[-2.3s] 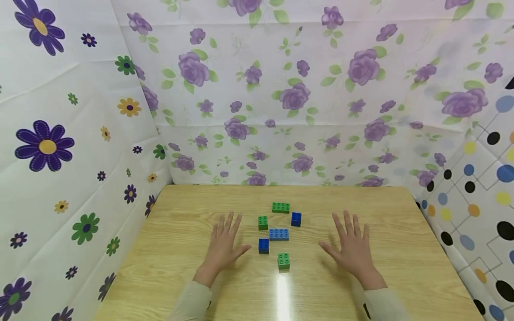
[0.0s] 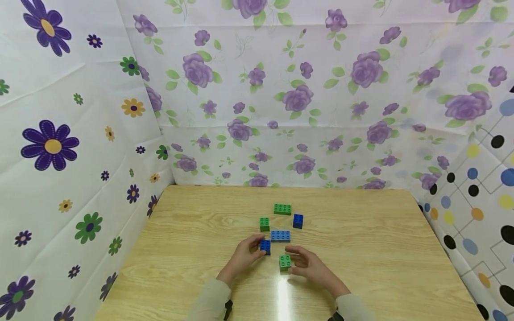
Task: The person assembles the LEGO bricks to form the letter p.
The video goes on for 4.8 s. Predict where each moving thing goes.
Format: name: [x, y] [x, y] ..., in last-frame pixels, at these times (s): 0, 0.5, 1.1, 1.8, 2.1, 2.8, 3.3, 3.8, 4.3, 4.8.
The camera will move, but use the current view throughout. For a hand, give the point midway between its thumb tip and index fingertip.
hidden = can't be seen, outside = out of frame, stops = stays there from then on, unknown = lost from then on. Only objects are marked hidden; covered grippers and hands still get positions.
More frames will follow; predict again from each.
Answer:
small square green LEGO brick: [285, 262] [284, 263] [285, 263] [284, 255] [282, 253] [281, 252] [281, 252] [281, 253] stops
small square dark blue LEGO brick: [266, 247] [266, 247] [265, 247] [266, 248] [265, 247] [264, 246] [266, 241] [273, 241] [278, 243] [279, 245]
left hand: [262, 241] [261, 242] [261, 242] [262, 242] [261, 243] [260, 241] [262, 237] [269, 237] [273, 240] [275, 242]

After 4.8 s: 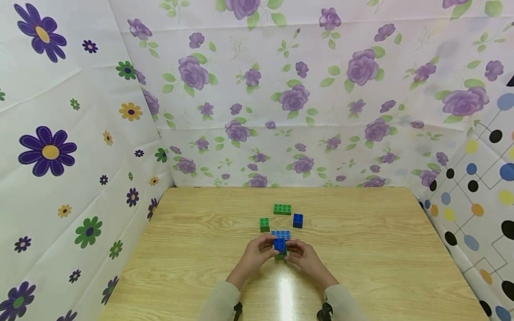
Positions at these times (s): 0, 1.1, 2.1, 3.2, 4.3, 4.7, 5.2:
right hand: [281, 247] [281, 248] [281, 247] [287, 235] stops

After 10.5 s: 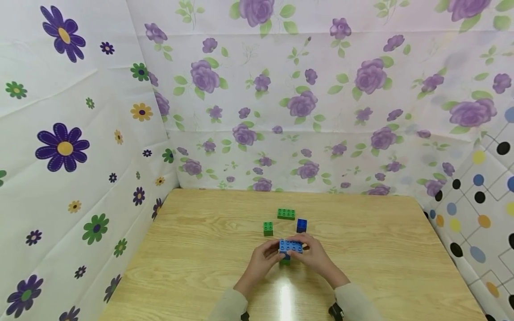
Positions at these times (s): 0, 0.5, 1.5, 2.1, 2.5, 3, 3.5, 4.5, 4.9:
right hand: [283, 243] [284, 242] [284, 227] [276, 222] [272, 222] [270, 223] [266, 225] [270, 223] [269, 221]

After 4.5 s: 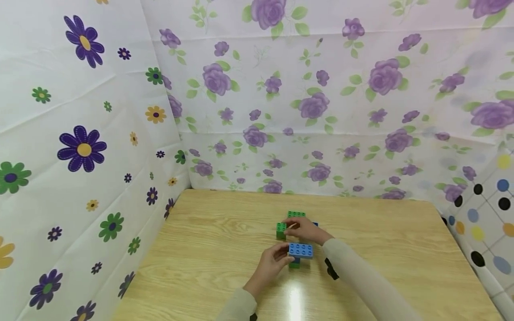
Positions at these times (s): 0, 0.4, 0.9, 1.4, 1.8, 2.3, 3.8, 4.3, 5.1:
small square green LEGO brick: [281, 231] [280, 228] [284, 225] [288, 226] [292, 228] [294, 235] [295, 244] stops
right hand: [280, 225] [279, 223] [284, 220] [288, 220] [291, 223] [293, 229] [294, 239] stops

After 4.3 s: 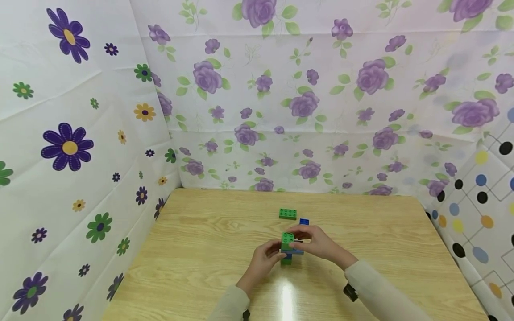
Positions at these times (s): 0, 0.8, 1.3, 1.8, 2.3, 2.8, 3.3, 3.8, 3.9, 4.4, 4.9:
right hand: [284, 236] [283, 237] [283, 236] [284, 236] [284, 236] [285, 236] [292, 225] [296, 216] [297, 216] [300, 218] [301, 221]

